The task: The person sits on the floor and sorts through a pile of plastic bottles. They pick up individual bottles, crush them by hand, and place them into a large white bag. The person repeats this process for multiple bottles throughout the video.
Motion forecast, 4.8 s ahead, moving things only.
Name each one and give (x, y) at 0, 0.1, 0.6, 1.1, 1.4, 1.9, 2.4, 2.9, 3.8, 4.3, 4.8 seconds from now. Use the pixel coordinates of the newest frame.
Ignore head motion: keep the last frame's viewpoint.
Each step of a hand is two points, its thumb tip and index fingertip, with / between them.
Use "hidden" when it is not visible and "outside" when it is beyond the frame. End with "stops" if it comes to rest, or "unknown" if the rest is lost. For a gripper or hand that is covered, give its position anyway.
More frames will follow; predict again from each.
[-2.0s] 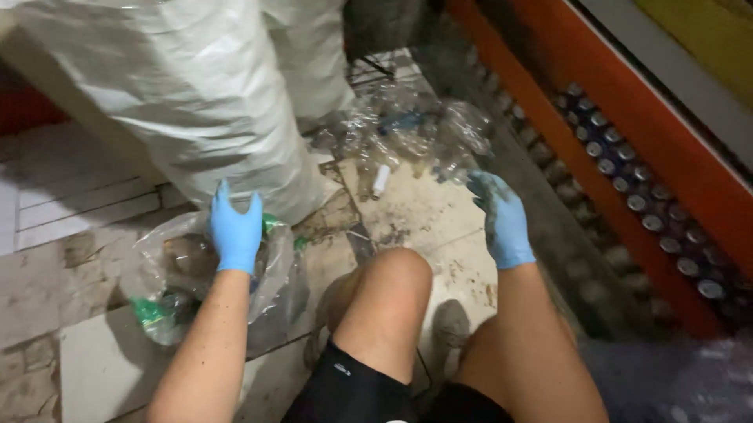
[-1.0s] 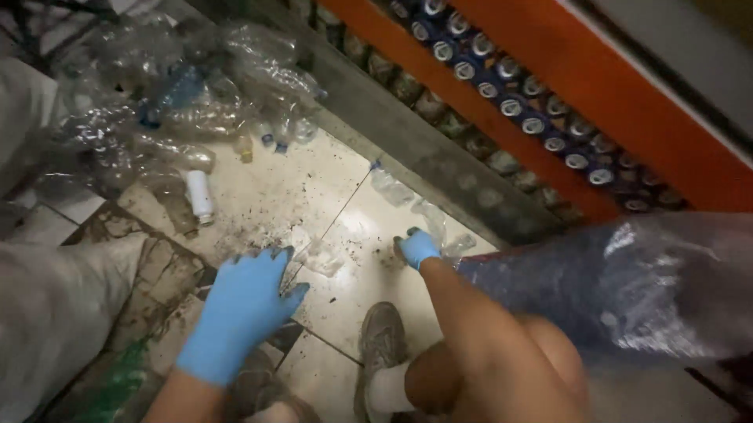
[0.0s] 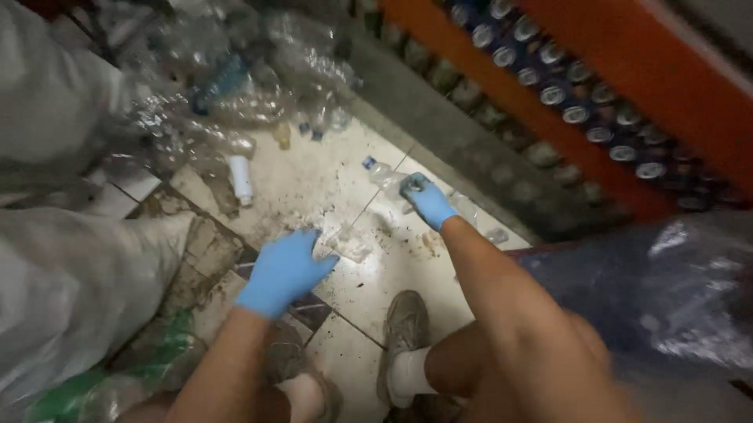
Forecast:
clear plastic bottle with blue cap: (391, 183) (375, 193) (338, 310) (304, 330) (292, 336) (303, 324) (325, 275) (305, 270) (314, 251) (315, 249) (301, 273)
left hand: (340, 257)/(319, 239) (348, 243)/(317, 221) (330, 280)/(328, 260) (272, 279)/(263, 259) (250, 272)/(251, 282) (258, 251)/(261, 246) (351, 313)/(317, 279) (298, 327)/(295, 300) (302, 283)/(303, 268) (321, 316)/(320, 294) (309, 322)/(303, 302)
right hand: (399, 194)/(399, 190) (388, 213)/(386, 202) (343, 353)/(353, 313) (317, 370)/(313, 350) (301, 368)/(306, 374) (320, 349)/(324, 340) (338, 319)/(330, 300) (313, 355)/(318, 335) (308, 320)/(311, 305) (333, 279)/(331, 289) (315, 313)/(327, 312)

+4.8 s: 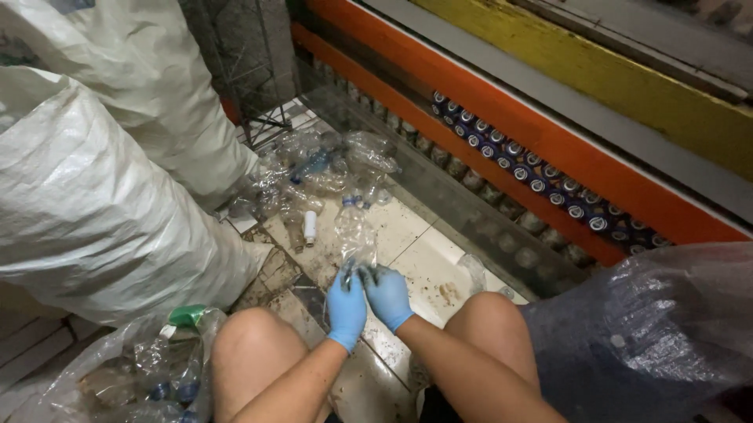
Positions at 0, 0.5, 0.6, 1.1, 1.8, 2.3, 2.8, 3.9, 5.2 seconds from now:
clear plastic bottle with blue cap: (355, 237) (338, 241) (340, 246) (334, 260) (334, 266) (335, 254) (332, 241) (363, 254) (337, 283)
left hand: (355, 269)/(352, 262) (359, 246)/(358, 246) (357, 247)/(352, 249) (343, 243)/(336, 238) (327, 239)/(320, 236) (326, 236)/(323, 237) (346, 248)/(355, 257) (360, 251)/(356, 242) (317, 238)/(328, 254)
right hand: (359, 265)/(364, 276) (358, 275)/(358, 287) (360, 274)/(358, 286) (356, 283)/(358, 291) (349, 289)/(351, 298) (359, 276)/(355, 279) (353, 284)/(353, 286) (355, 288)/(366, 290) (339, 307)/(352, 305)

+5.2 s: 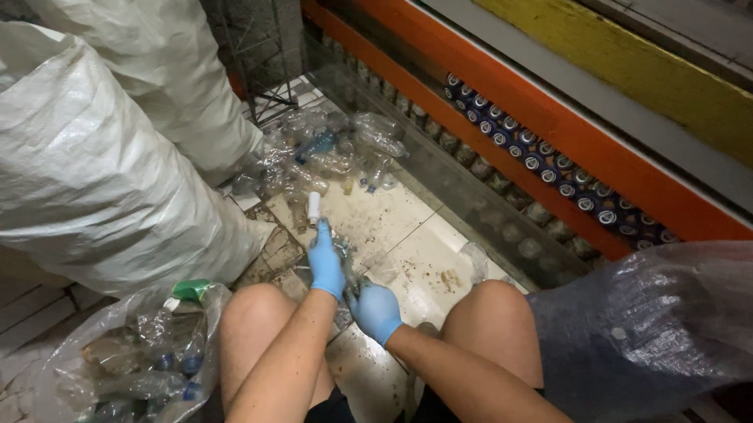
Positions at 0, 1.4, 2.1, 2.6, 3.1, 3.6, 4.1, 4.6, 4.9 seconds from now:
clear plastic bottle with blue cap: (344, 266) (368, 257) (371, 262) (367, 264) (363, 257) (367, 260) (386, 254) (393, 248) (385, 250)
left hand: (325, 219)/(335, 236) (375, 235)/(367, 227) (380, 238)/(370, 234) (373, 235)/(359, 227) (370, 233)/(359, 227) (379, 246)/(371, 232) (385, 264)/(387, 236) (380, 256)/(362, 221) (384, 257)/(369, 232)
right hand: (345, 289)/(358, 288) (375, 260)/(366, 268) (368, 262)/(366, 267) (374, 259)/(366, 269) (354, 267)/(360, 261) (363, 263)/(360, 273) (382, 245)/(372, 245) (388, 237)/(378, 236) (393, 237)/(382, 239)

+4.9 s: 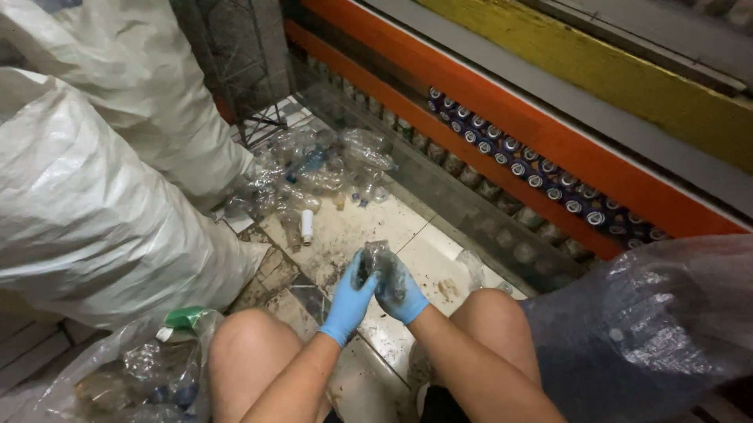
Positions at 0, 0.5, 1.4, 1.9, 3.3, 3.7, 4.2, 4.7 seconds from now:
clear plastic bottle with blue cap: (379, 266) (377, 268) (364, 272) (361, 271) (369, 257) stops
left hand: (378, 272)/(362, 248) (382, 279)/(373, 255) (366, 260)/(369, 258) (358, 257)/(367, 261) (375, 255)/(372, 247) (372, 260)/(370, 250) (376, 265)/(375, 253) (367, 255)/(365, 249)
right hand: (386, 252)/(375, 255) (394, 249)/(379, 256) (368, 263)/(363, 268) (364, 266)/(361, 272) (370, 251)/(364, 259) (375, 254)/(369, 261) (376, 255)/(370, 263) (377, 261)/(376, 262)

